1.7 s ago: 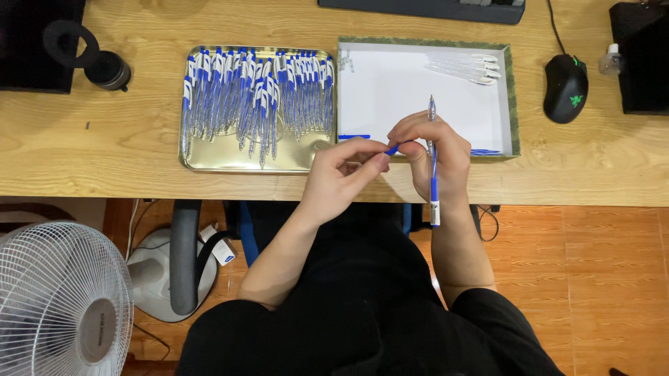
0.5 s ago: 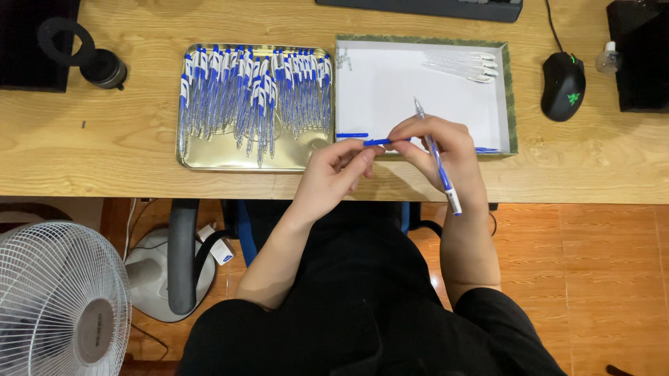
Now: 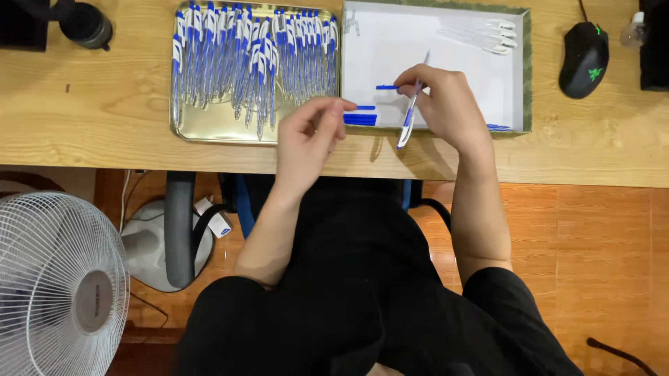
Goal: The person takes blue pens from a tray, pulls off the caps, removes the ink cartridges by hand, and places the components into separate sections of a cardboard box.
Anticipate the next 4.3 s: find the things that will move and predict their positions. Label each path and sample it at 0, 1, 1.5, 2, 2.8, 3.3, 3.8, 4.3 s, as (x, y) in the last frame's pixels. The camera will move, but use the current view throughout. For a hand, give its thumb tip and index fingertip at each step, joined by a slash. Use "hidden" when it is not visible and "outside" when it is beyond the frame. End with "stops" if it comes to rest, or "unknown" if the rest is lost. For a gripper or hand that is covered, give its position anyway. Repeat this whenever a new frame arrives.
blue and white pen: (413, 102) (360, 110) (367, 112) (417, 112) (464, 43) (416, 81) (389, 20) (517, 36)
clear pen barrel with white clip: hidden (305, 113) (338, 73) (405, 68) (419, 9) (379, 49) (373, 3) (500, 1)
blue ink cartridge: hidden hidden (335, 74) (400, 73) (377, 95) (358, 94) (298, 74) (291, 71)
small metal spring: hidden hidden hidden hidden (389, 73) (366, 75) hidden hidden
left hand: (338, 107)/(353, 108) (284, 84)/(302, 82) (274, 89)/(288, 85) (357, 112)/(364, 95) (370, 118)/(375, 106) (356, 108)/(359, 94) (296, 96)/(297, 83) (291, 94)/(292, 83)
right hand: (400, 92)/(392, 90) (348, 101)/(343, 94) (354, 98)/(349, 89) (379, 79)/(357, 75) outside (368, 60)/(366, 61) (372, 13)/(378, 33) (519, 21)/(511, 11)

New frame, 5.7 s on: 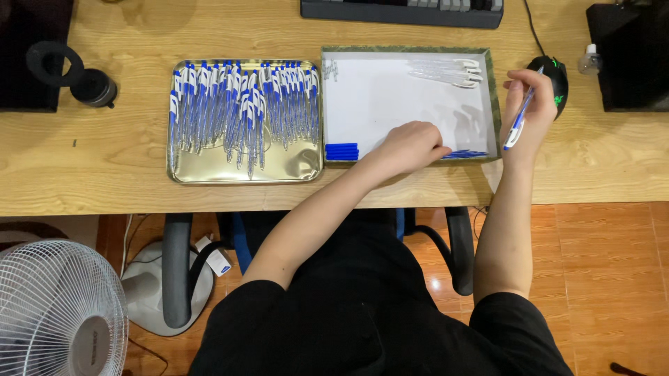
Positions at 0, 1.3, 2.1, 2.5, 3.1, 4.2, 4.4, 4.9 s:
blue and white pen: (523, 110) (453, 81) (429, 97) (424, 109) (392, 158) (404, 163) (392, 168) (382, 169)
clear pen barrel with white clip: hidden hidden (253, 94) (273, 79) (317, 104) (312, 120) (306, 125) (305, 124)
blue pen cap: hidden hidden hidden (265, 33) (274, 78) (278, 120) (276, 130) (278, 129)
left hand: (448, 151)/(422, 159) (286, 99)/(266, 93) (278, 91)/(272, 91) (276, 70)/(265, 62) (318, 100)/(297, 75) (308, 127)/(300, 111) (305, 133)/(297, 119) (306, 130)/(299, 117)
right hand: (520, 78)/(511, 76) (438, 48)/(428, 48) (413, 67)/(403, 68) (404, 83)/(393, 82) (353, 133)/(348, 127) (345, 135)/(347, 129) (335, 134)/(336, 130) (328, 132)/(327, 124)

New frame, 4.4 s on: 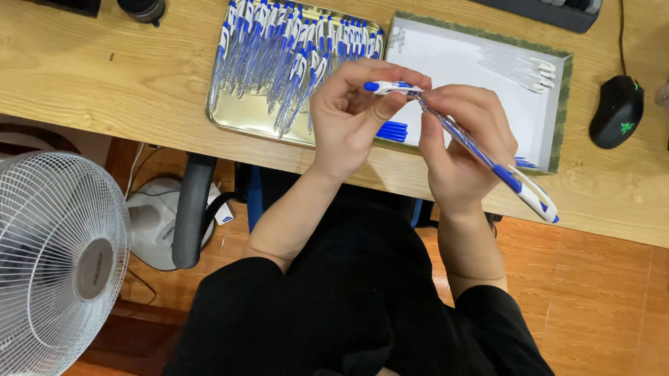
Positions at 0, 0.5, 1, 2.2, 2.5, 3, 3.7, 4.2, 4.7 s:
blue and white pen: (485, 159) (475, 158) (473, 156) (540, 125) (435, 120) (401, 133) (400, 137) (488, 135) (479, 129)
clear pen barrel with white clip: (402, 90) (401, 87) (402, 83) (408, 106) (370, 91) (374, 91) (374, 91) (401, 85) (465, 70)
blue pen cap: (371, 87) (371, 86) (375, 78) (476, 83) (413, 97) (391, 116) (390, 118) hidden hidden
blue ink cartridge: hidden hidden hidden hidden hidden hidden hidden (398, 86) (409, 114)
left hand: (403, 98)/(399, 80) (404, 95)/(399, 78) (409, 90)/(407, 74) (407, 115)/(417, 99) (372, 95)/(380, 83) (374, 98)/(384, 85) (374, 96)/(380, 86) (364, 86)/(364, 72) (419, 118)/(424, 105)
right hand: (430, 107)/(430, 102) (423, 103)/(424, 94) (421, 104)/(423, 96) (493, 84)/(489, 84) (432, 98)/(419, 93) (401, 114)/(399, 114) (397, 115)/(391, 116) (460, 90)/(433, 87) (449, 86)/(445, 87)

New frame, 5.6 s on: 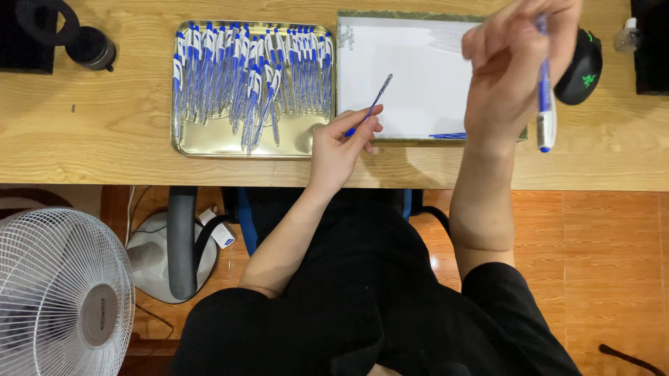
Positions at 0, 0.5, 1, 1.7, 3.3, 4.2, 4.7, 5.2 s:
blue and white pen: (545, 78) (418, 102) (484, 51) (373, 45) hidden (490, 39) (425, 73) (403, 123)
clear pen barrel with white clip: (393, 51) (389, 47) (464, 17) (361, 15) hidden hidden hidden hidden
blue ink cartridge: (371, 108) (355, 104) (324, 105) (301, 91) (409, 101) (466, 131) hidden hidden
small metal spring: (388, 80) (368, 80) hidden hidden hidden hidden hidden hidden
clear pen barrel with white clip: hidden hidden hidden hidden hidden (262, 107) (268, 85) (304, 91)
left hand: (374, 121)/(380, 108) (356, 115)/(364, 102) (328, 114)/(333, 97) (304, 110)/(318, 101) (398, 114)/(404, 106) (457, 137)/(454, 133) (279, 103)/(268, 80) (303, 101)/(303, 88)
right hand: (505, 24)/(507, 17) (368, 66)/(370, 63) (427, 4)/(444, 27) (376, 37)/(367, 39) unknown

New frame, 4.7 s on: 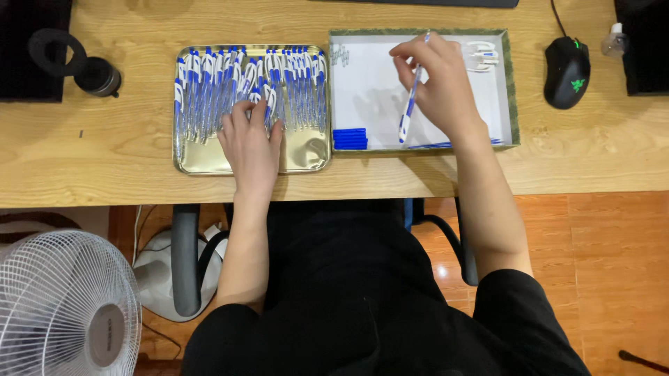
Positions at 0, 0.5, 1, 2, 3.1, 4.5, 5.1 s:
blue and white pen: (413, 90) (392, 138) (386, 170) (369, 179) (401, 192) (391, 108) (358, 134)
clear pen barrel with white clip: (266, 107) (298, 111) (342, 142) (317, 134) (306, 157) hidden hidden
blue pen cap: hidden (310, 85) (353, 139) (270, 142) (282, 143) (361, 108) (337, 129)
left hand: (276, 122)/(265, 101) (298, 121)/(297, 109) (344, 156)/(329, 118) (282, 141)/(288, 123) (298, 147)/(305, 131) (280, 139)/(292, 132) (278, 137)/(292, 128)
right hand: (399, 61)/(393, 58) (362, 112)/(358, 103) (347, 147)/(342, 131) (322, 158)/(326, 147) (348, 152)/(343, 138) (360, 103)/(365, 99) (342, 128)/(336, 126)

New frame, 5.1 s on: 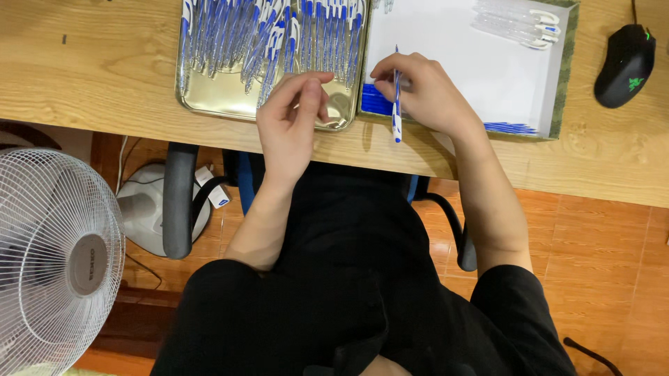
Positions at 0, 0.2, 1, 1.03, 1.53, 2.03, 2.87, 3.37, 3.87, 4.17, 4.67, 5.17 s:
blue and white pen: (397, 96) (409, 90) (445, 135) (447, 135) (545, 119) (479, 113) (480, 3) (548, 27) (597, 45) (634, 55) (623, 64) (625, 69)
clear pen barrel with white clip: hidden (307, 106) (436, 61) (437, 61) (521, 43) (460, 69) hidden hidden hidden hidden hidden hidden
blue ink cartridge: hidden hidden (417, 81) (418, 82) (414, 109) (414, 101) (416, 110) (472, 89) (484, 110) (477, 115) stops
small metal spring: hidden hidden hidden hidden (435, 91) (437, 68) hidden hidden hidden hidden hidden hidden
blue and white pen: hidden hidden hidden hidden hidden hidden hidden (284, 62) (284, 62) (284, 62) (279, 47) (289, 34)
left hand: (316, 84)/(332, 76) (292, 79)/(310, 70) (410, 125)/(418, 104) (410, 126)/(418, 108) (405, 135)/(415, 120) (407, 130)/(416, 116) (404, 146)/(416, 134) (462, 96)/(467, 91) (497, 114)/(491, 116) (388, 47)/(393, 38) (282, 50)/(276, 27) (276, 50)/(278, 28)
right hand: (380, 86)/(374, 82) (388, 78)/(381, 71) (422, 94)/(416, 94) (424, 93)/(417, 93) (522, 46)/(510, 29) (437, 73)/(442, 71) outside unknown

